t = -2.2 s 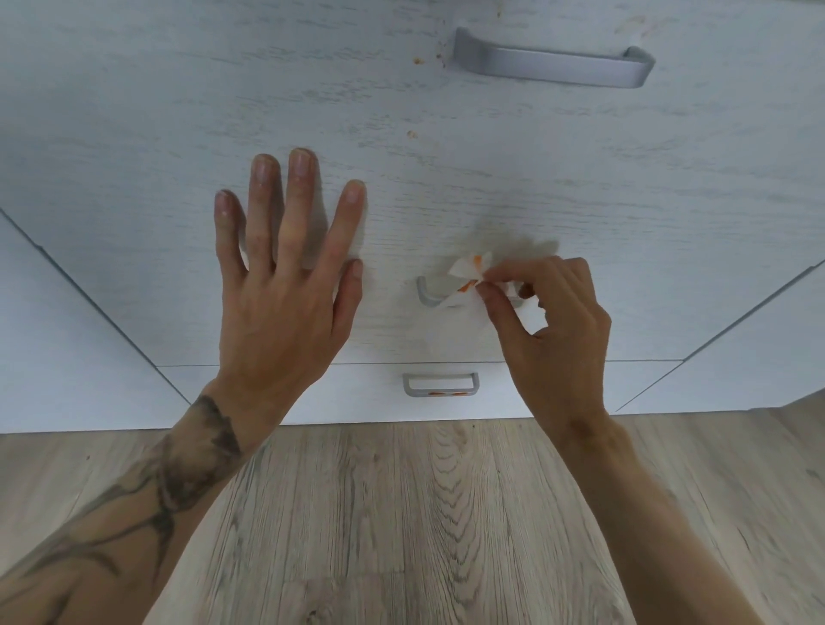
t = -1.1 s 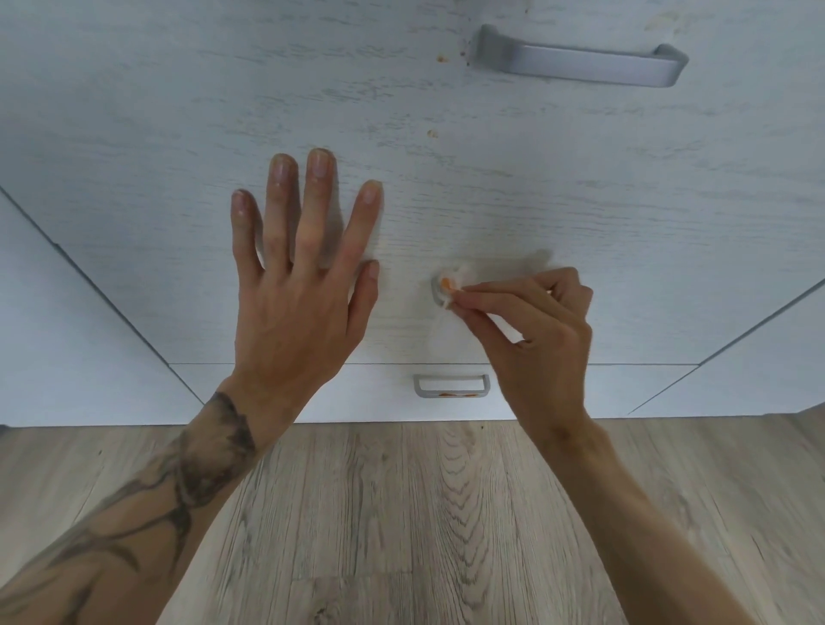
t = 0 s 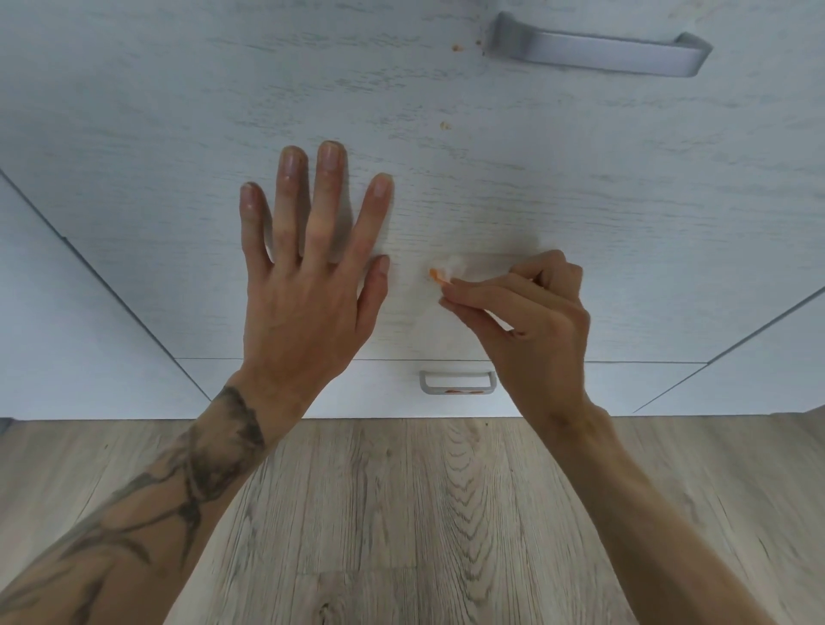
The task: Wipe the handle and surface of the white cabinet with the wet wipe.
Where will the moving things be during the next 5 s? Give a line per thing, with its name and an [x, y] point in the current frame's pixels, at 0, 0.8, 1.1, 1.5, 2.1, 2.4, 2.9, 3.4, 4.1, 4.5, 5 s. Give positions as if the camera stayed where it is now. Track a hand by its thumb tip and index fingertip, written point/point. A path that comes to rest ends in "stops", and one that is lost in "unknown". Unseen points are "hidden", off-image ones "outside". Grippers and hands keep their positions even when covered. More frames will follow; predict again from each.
orange-stained white wet wipe: [445, 277] [446, 287] [447, 286] [449, 288] [452, 283] [488, 295] [579, 288] [441, 289] [545, 295] [506, 293] [438, 282]
right hand: [452, 295]/[456, 287] [440, 290]/[454, 276] [444, 280]/[451, 284] [445, 286]/[453, 287] [447, 288]/[456, 285] [501, 301]/[506, 293] [599, 299]/[604, 302] [456, 293]/[457, 280] [552, 300]/[555, 280] [515, 302]/[517, 290] [450, 282]/[447, 286]

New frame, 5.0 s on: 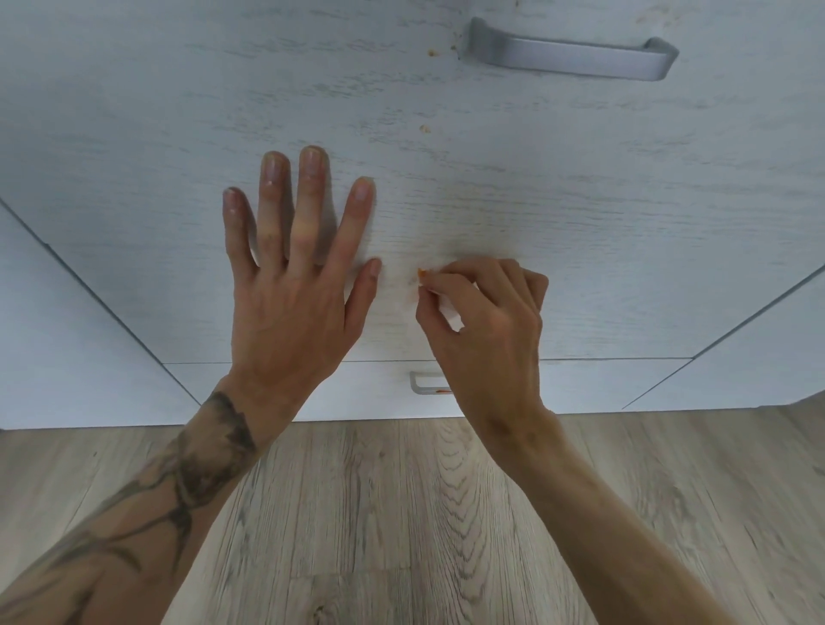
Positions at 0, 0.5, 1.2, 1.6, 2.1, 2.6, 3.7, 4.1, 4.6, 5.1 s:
orange-stained white wet wipe: [424, 282] [425, 286] [544, 305] [501, 391] [459, 387] [460, 389] [424, 391] [414, 392] [407, 387] [406, 381]
left hand: [367, 255]/[342, 180] [366, 254]/[340, 180] [360, 254]/[340, 179] [354, 342]/[338, 283] [359, 352]/[334, 296] [357, 352]/[332, 296] [357, 345]/[334, 297] stops
right hand: [436, 282]/[433, 286] [436, 285]/[433, 288] [570, 311]/[567, 306] [524, 394]/[524, 372] [468, 402]/[473, 381] [478, 391]/[478, 384] [435, 391]/[437, 385] [424, 389]/[428, 386] [416, 386]/[417, 389] [418, 383]/[415, 384]

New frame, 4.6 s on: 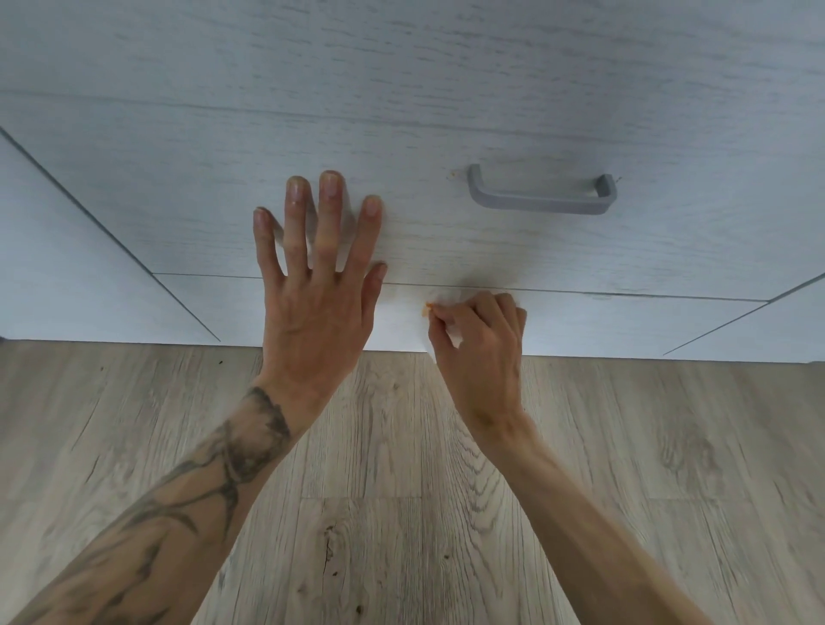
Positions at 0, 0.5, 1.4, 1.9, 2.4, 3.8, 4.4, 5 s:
orange-stained white wet wipe: [429, 317] [428, 310] [430, 306] [435, 318] [461, 331] [438, 318] [517, 334] [128, 62]
left hand: [373, 261]/[348, 197] [376, 260]/[349, 198] [376, 261]/[352, 199] [376, 258]/[349, 196] [374, 260]/[348, 195] [373, 261]/[347, 197] [367, 272]/[345, 198] outside
right hand: [440, 316]/[440, 319] [442, 313]/[439, 313] [439, 316]/[430, 303] [441, 320]/[441, 310] [471, 324]/[470, 315] [441, 314]/[440, 301] [529, 327]/[527, 312] [168, 57]/outside

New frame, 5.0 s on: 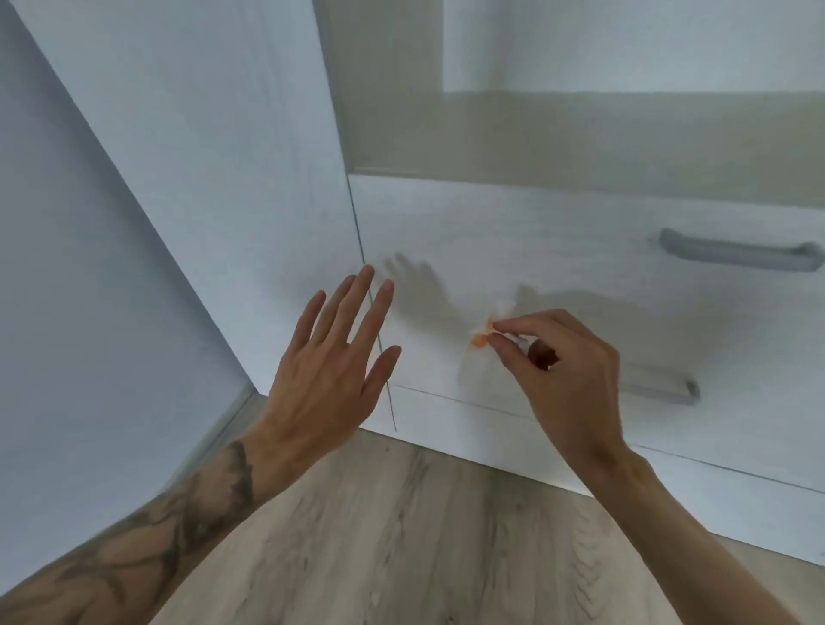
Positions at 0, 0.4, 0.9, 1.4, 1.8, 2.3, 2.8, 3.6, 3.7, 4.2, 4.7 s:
orange-stained white wet wipe: [486, 341] [304, 152] outside outside outside outside outside outside outside outside outside
left hand: [391, 343]/[380, 278] [213, 175]/[198, 99] outside outside outside outside outside outside outside outside outside
right hand: [497, 340]/[496, 327] [320, 159]/[314, 126] outside outside outside outside outside outside outside outside outside

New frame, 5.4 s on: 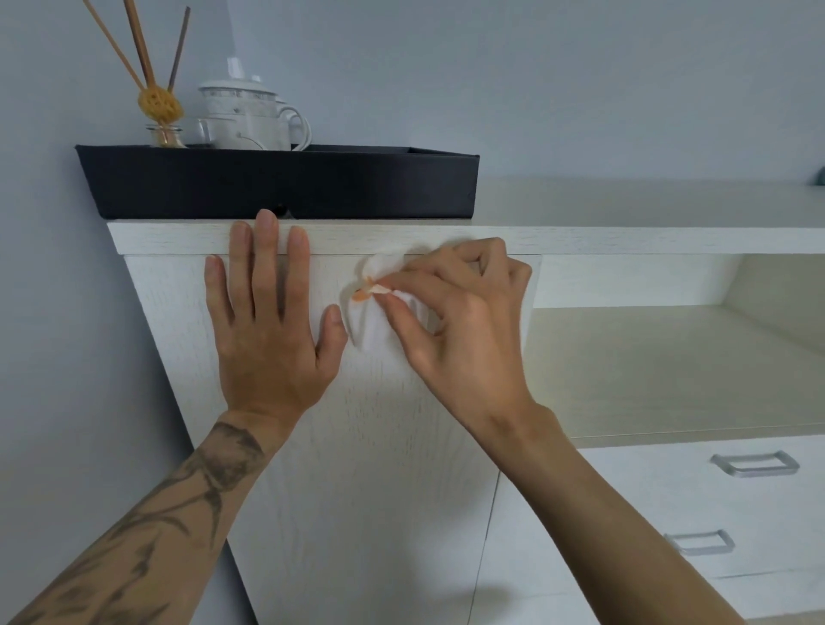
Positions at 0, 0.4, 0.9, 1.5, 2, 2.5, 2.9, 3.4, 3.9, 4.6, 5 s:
orange-stained white wet wipe: [374, 303] [496, 304] [479, 315] [356, 299] [367, 297] [366, 307] [459, 314] [474, 325] [427, 296] hidden hidden
right hand: [387, 289]/[383, 278] [517, 288]/[512, 284] [492, 298]/[489, 285] [374, 287]/[367, 279] [380, 291]/[381, 284] [391, 299]/[383, 288] [481, 298]/[475, 289] [492, 309]/[491, 303] [432, 286]/[439, 279] unknown

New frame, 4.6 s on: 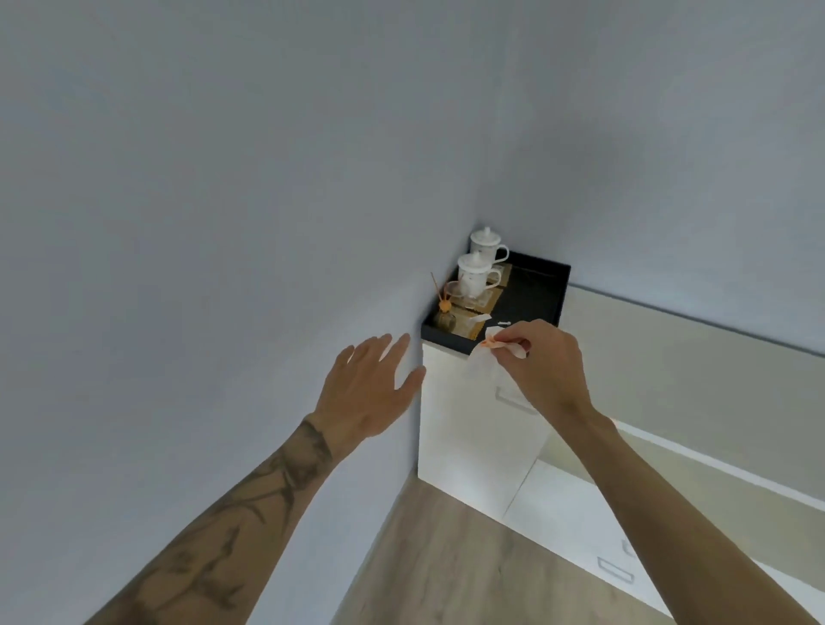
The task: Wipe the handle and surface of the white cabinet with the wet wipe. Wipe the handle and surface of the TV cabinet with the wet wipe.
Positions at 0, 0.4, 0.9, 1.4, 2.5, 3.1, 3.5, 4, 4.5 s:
orange-stained white wet wipe: [487, 350] [342, 501] hidden hidden hidden hidden hidden hidden hidden
left hand: [420, 364]/[404, 328] [181, 606]/[135, 501] unknown
right hand: [495, 343]/[494, 336] [352, 469]/[343, 462] unknown

